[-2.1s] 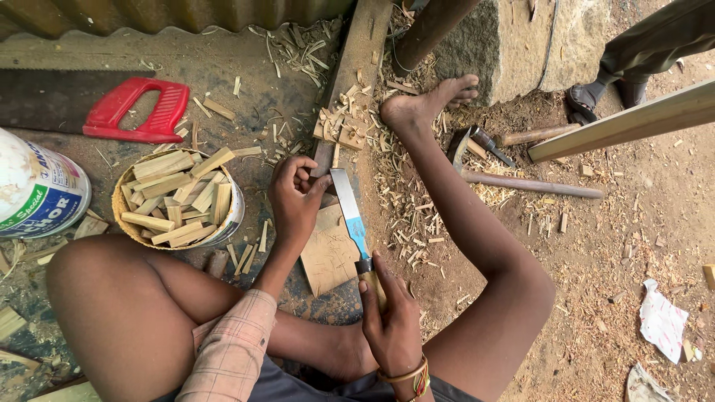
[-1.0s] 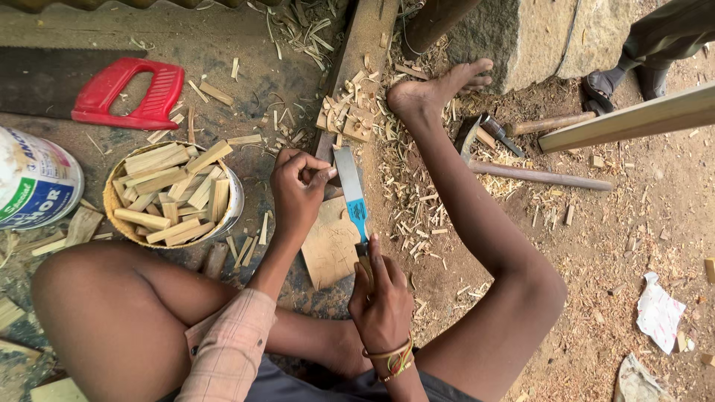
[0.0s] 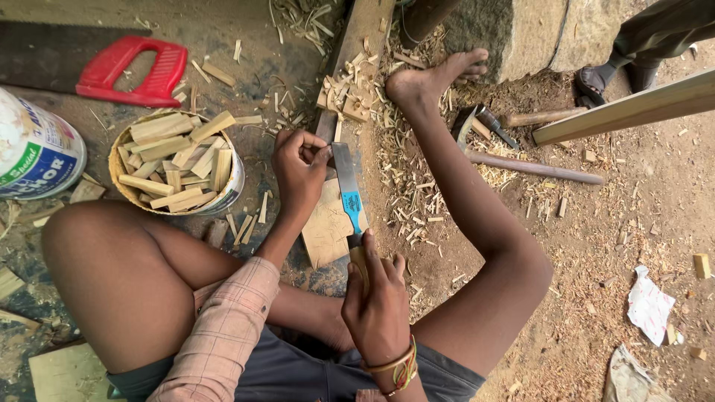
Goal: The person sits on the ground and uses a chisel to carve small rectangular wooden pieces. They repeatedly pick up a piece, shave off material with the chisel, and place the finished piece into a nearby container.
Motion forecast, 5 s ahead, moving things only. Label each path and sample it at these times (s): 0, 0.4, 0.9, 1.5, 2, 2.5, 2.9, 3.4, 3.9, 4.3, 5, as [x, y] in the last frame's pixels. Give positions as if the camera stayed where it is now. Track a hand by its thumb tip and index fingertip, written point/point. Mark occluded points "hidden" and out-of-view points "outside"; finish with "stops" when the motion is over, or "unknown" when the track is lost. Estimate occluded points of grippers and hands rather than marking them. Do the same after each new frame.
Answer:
blue chisel with wooden handle: [353, 212] [347, 210] [349, 222] [345, 206] [345, 193] [380, 222] [358, 220] [350, 214] [347, 187] [348, 216] [354, 192]
small thin wooden stick: [338, 132] [339, 127] [338, 136] [336, 126] [341, 116] [341, 136] [339, 131] [336, 128] [340, 111] [336, 131] [336, 133]
right hand: [358, 273]/[371, 232] [347, 258]/[365, 221] [353, 273]/[368, 236] [345, 261]/[361, 224] [334, 237]/[356, 203] [379, 271]/[396, 240] [365, 271]/[375, 239] [351, 266]/[362, 230] [345, 236]/[360, 204] [353, 270]/[363, 237] [354, 250]/[369, 215]

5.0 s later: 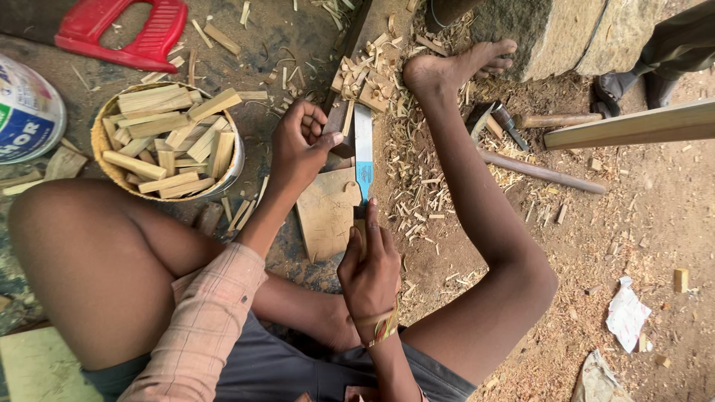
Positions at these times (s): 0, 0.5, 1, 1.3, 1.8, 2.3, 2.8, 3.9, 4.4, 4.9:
blue chisel with wooden handle: [364, 183] [374, 192] [370, 210] [370, 211] [367, 209] [370, 209] [366, 214] [373, 208] [368, 210] [358, 189]
left hand: [340, 140]/[324, 128] [342, 143]/[345, 127] [336, 139]/[336, 127] [341, 144]/[340, 127] [342, 141]/[335, 139] [342, 143]/[341, 137] [342, 140]/[330, 141] [343, 141]/[335, 140] [347, 138]/[344, 134] [341, 136]/[335, 130]
right hand: [360, 245]/[378, 209] [372, 244]/[391, 213] [370, 263]/[389, 235] [373, 261]/[389, 232] [370, 261]/[386, 232] [373, 260]/[390, 230] [365, 268]/[384, 235] [373, 265]/[392, 231] [368, 262]/[386, 229] [350, 237]/[368, 207]

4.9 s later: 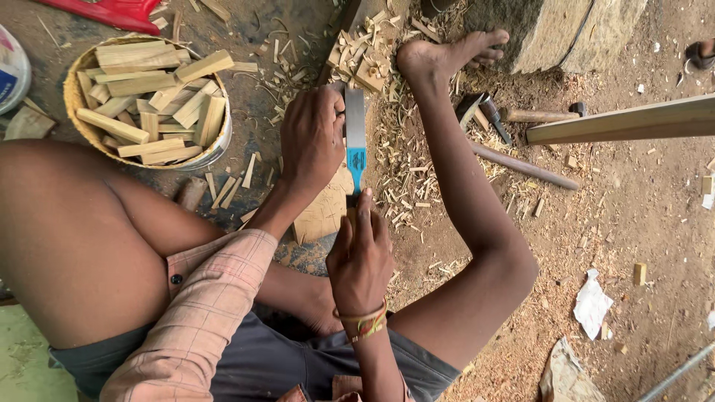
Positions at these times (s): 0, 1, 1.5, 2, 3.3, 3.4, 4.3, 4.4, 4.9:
blue chisel with wooden handle: [356, 171] [362, 188] [355, 170] [374, 191] [351, 194] [352, 196] [349, 156] [351, 167] [356, 181]
small thin wooden stick: [351, 84] [352, 92] [352, 81] [344, 94] [341, 88] [341, 90] [339, 83] [336, 93] [339, 86]
left hand: [339, 115]/[335, 107] [341, 118]/[338, 106] [337, 120]/[335, 106] [332, 119]/[333, 109] [332, 116]/[330, 112] [330, 113]/[330, 112] [327, 107]/[328, 103] [324, 113]/[326, 103] [328, 112]/[335, 85]
right hand: [347, 220]/[366, 190] [355, 240]/[372, 204] [347, 218]/[365, 187] [372, 240]/[391, 210] [360, 244]/[365, 208] [363, 244]/[366, 209] [356, 202]/[358, 172] [362, 213]/[363, 183] [367, 227]/[370, 198]

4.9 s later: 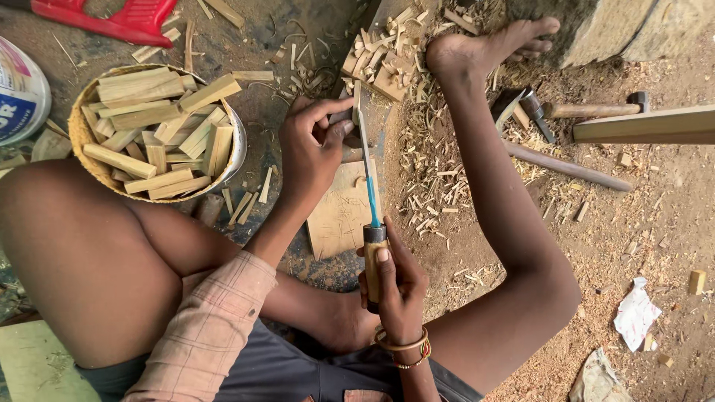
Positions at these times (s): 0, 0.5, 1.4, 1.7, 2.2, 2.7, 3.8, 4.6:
blue chisel with wooden handle: [372, 201] [372, 179] [380, 201] [382, 204] [371, 207] [364, 210] [344, 201] [376, 222]
left hand: [344, 127]/[352, 100] [350, 126]/[354, 105] [346, 130]/[345, 122] [351, 136]/[348, 125] [343, 131]/[344, 124] [341, 126]/[325, 128] [340, 123]/[327, 119] [358, 125]/[338, 114]
right hand: [382, 251]/[386, 219] [381, 230]/[388, 198] [383, 255]/[401, 222] [383, 263]/[403, 225] [371, 270]/[395, 230] [361, 273]/[378, 232] [325, 268]/[354, 219] [367, 288]/[394, 245]

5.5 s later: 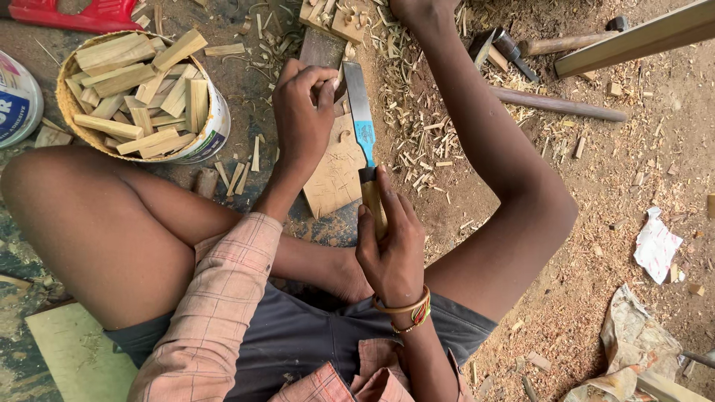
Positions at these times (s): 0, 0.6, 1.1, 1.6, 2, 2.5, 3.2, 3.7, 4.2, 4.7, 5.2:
blue chisel with wooden handle: [365, 144] [359, 144] [350, 128] [352, 130] [405, 160] [380, 150] [359, 153] [352, 148] [354, 121] [374, 154] [361, 147]
small thin wooden stick: [338, 80] [345, 52] [343, 41] [344, 43] [339, 66] [334, 60] [333, 55] [334, 50] [344, 32] [337, 55] [335, 46]
left hand: [333, 86]/[333, 75] [335, 76]/[315, 83] [331, 74]/[313, 82] [330, 80]/[316, 82] [333, 87]/[325, 76] [329, 81]/[319, 79] [320, 82]/[319, 77] [320, 75]/[317, 70] [326, 78]/[327, 71] stops
right hand: [367, 208]/[382, 166] [360, 214]/[373, 168] [344, 193]/[362, 148] [344, 185]/[370, 141] [390, 216]/[416, 177] [375, 207]/[397, 168] [365, 215]/[379, 174] [353, 211]/[366, 167] [348, 191]/[366, 148] [369, 211]/[388, 175] [364, 211]/[379, 170]

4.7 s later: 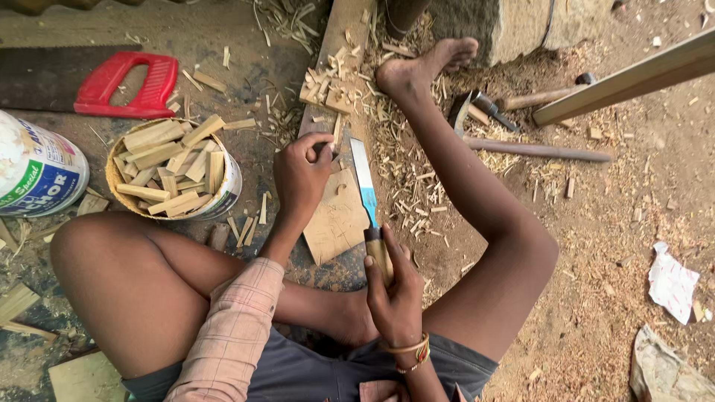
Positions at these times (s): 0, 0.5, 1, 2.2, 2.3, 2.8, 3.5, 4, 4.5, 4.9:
blue chisel with wooden handle: [370, 208] [358, 202] [352, 197] [383, 228] [383, 229] [387, 231] [370, 228] [373, 233] stops
small thin wooden stick: [336, 130] [334, 123] [335, 120] [334, 158] [328, 173] [291, 201] [275, 226] stops
left hand: [326, 148]/[330, 139] [328, 148]/[325, 140] [325, 146]/[326, 142] [326, 172]/[323, 168] [318, 188]/[316, 180] [278, 208]/[279, 203] [222, 213]/[222, 202] [160, 211]/[145, 198] [149, 219]/[146, 195] [179, 208]/[156, 197]
right hand: [368, 258]/[384, 225] [365, 258]/[375, 221] [353, 257]/[363, 212] [391, 279]/[403, 250] [392, 280]/[403, 249] [395, 283]/[405, 251] [384, 282]/[392, 243] [384, 286]/[394, 248] stops

